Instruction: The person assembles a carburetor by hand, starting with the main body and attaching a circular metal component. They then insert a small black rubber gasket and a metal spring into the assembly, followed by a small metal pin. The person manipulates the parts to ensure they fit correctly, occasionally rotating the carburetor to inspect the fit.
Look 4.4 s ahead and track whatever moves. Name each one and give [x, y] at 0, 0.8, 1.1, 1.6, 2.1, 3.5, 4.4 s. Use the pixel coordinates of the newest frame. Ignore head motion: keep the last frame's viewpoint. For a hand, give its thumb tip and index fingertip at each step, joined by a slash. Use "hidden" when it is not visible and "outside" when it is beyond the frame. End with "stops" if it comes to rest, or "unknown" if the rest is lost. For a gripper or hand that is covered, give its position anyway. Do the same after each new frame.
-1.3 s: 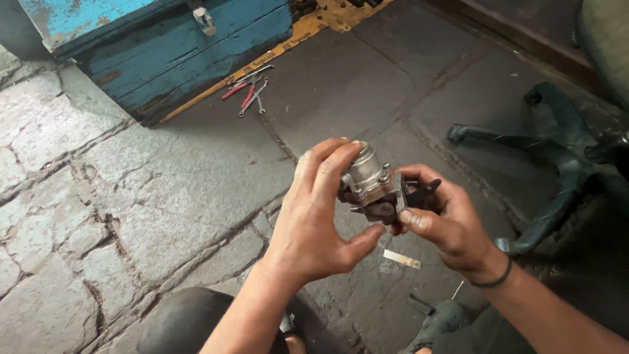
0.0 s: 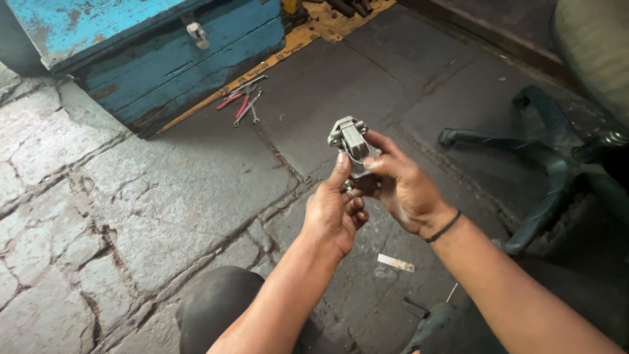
silver metal carburetor body: [354, 154] [352, 156] [365, 154] [364, 150] [347, 142] [257, 152] [196, 231]
left hand: [341, 155]/[356, 176] [375, 157]/[333, 130] [377, 172]/[349, 118] [387, 176]/[355, 133] [373, 164]/[338, 125] [258, 152]/[260, 140] [153, 189]/[178, 189]
right hand: [370, 161]/[360, 132] [358, 177]/[367, 144] [378, 171]/[361, 142] [388, 168]/[357, 167] [368, 165]/[344, 154] [371, 180]/[356, 179] [277, 270]/[268, 245]

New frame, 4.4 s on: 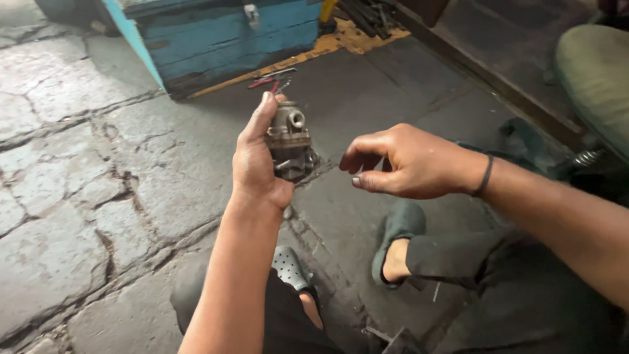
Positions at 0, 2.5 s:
left hand: [268, 95]/[282, 103] [278, 133]/[277, 135]

